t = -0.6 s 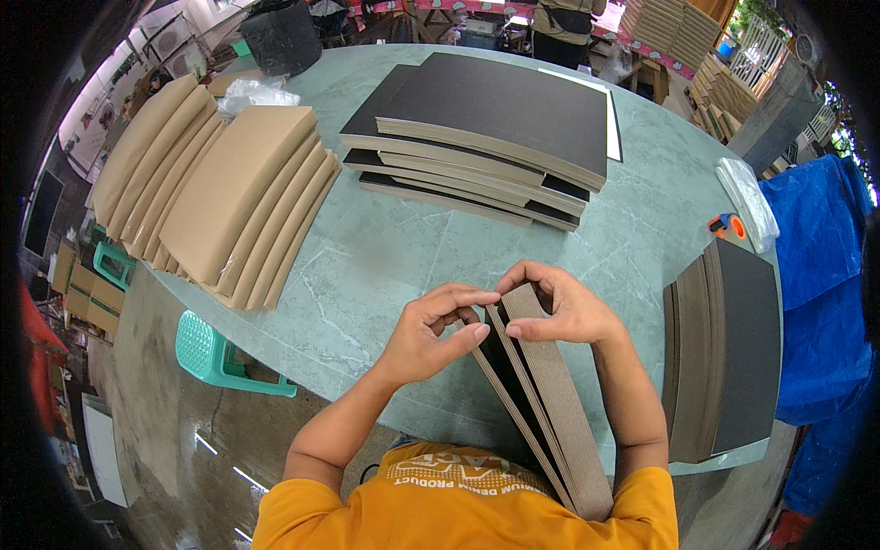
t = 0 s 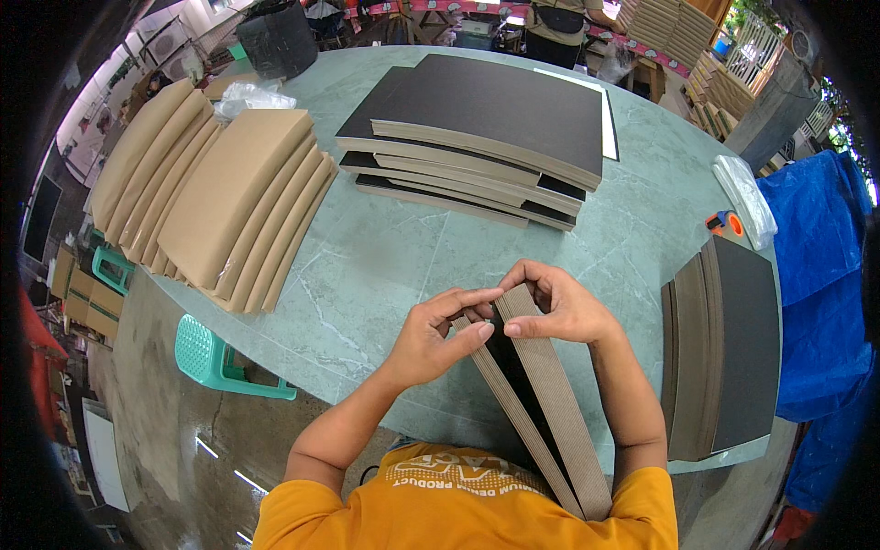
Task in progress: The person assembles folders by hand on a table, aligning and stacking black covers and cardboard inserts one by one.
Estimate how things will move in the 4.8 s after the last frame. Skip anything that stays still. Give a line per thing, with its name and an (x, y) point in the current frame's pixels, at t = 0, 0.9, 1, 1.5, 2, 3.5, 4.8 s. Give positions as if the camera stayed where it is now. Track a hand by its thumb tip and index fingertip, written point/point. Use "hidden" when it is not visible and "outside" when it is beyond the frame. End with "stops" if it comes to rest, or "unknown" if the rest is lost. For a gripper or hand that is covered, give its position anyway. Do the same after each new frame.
thick stack of black-faced boards: (531, 404) (529, 406) (529, 407) (529, 406) (527, 410) (530, 410) (546, 441)
thin stack of black-faced boards: (565, 390) (567, 391) (566, 391) (566, 391) (564, 391) (565, 394) (593, 376)
left hand: (487, 332)/(496, 293) (486, 333)/(493, 294) (488, 332)/(493, 294) (492, 333)/(493, 296) (495, 331)/(504, 287) (497, 330)/(510, 285) (486, 374)/(515, 319)
right hand: (509, 334)/(504, 294) (520, 325)/(507, 293) (519, 326)/(505, 293) (515, 327)/(504, 292) (516, 326)/(505, 294) (521, 317)/(515, 291) outside

